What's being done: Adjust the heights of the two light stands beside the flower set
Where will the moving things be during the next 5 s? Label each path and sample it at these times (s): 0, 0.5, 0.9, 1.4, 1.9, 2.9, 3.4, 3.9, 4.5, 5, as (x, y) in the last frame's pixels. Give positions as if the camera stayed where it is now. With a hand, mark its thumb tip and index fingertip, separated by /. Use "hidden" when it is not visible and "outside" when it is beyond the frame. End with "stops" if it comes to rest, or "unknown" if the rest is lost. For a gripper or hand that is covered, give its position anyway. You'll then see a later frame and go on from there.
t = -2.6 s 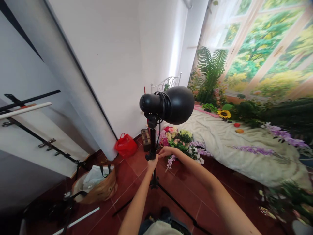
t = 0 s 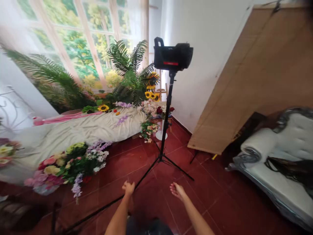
black ZHEYU studio light on tripod stand: (169, 98) (169, 98) (169, 98) (170, 93) (168, 93) (167, 98) (166, 109) stops
right hand: (174, 183)/(172, 185) (178, 152)/(176, 153) (172, 124)/(171, 125) (170, 124)/(171, 122) (171, 122)/(170, 122) (178, 124)/(175, 124) (178, 128)/(175, 129) (173, 122)/(173, 119) (172, 120)/(171, 121) (171, 120)/(171, 123)

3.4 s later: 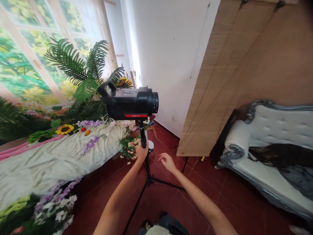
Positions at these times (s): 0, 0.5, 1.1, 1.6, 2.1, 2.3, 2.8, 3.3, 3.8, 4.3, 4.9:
black ZHEYU studio light on tripod stand: (142, 133) (143, 131) (143, 132) (144, 133) (143, 132) (143, 132) (143, 132) (147, 138) (147, 138) hidden hidden
left hand: (147, 141)/(144, 140) (148, 142)/(144, 141) (147, 142)/(144, 141) (147, 142)/(144, 141) (148, 142)/(144, 141) (148, 142)/(144, 141) (149, 144)/(146, 143) outside unknown
right hand: (163, 159)/(159, 160) (154, 154)/(154, 148) (152, 151)/(151, 150) (152, 148)/(152, 153) (153, 148)/(154, 151) (153, 151)/(153, 150) (154, 150)/(154, 154) unknown

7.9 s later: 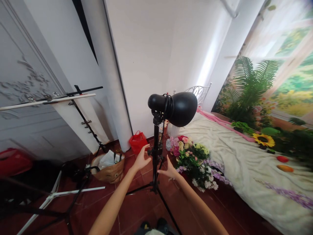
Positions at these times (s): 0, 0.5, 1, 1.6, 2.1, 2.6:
black dome lamp on tripod stand: (156, 136) (157, 137) (159, 111) (159, 111) (158, 110) (158, 113)
left hand: (150, 158)/(151, 146) (157, 155)/(158, 152) (159, 155)/(159, 157) (159, 152)/(159, 154) stops
right hand: (159, 167)/(166, 153) (151, 151)/(153, 149) (151, 134)/(152, 133) stops

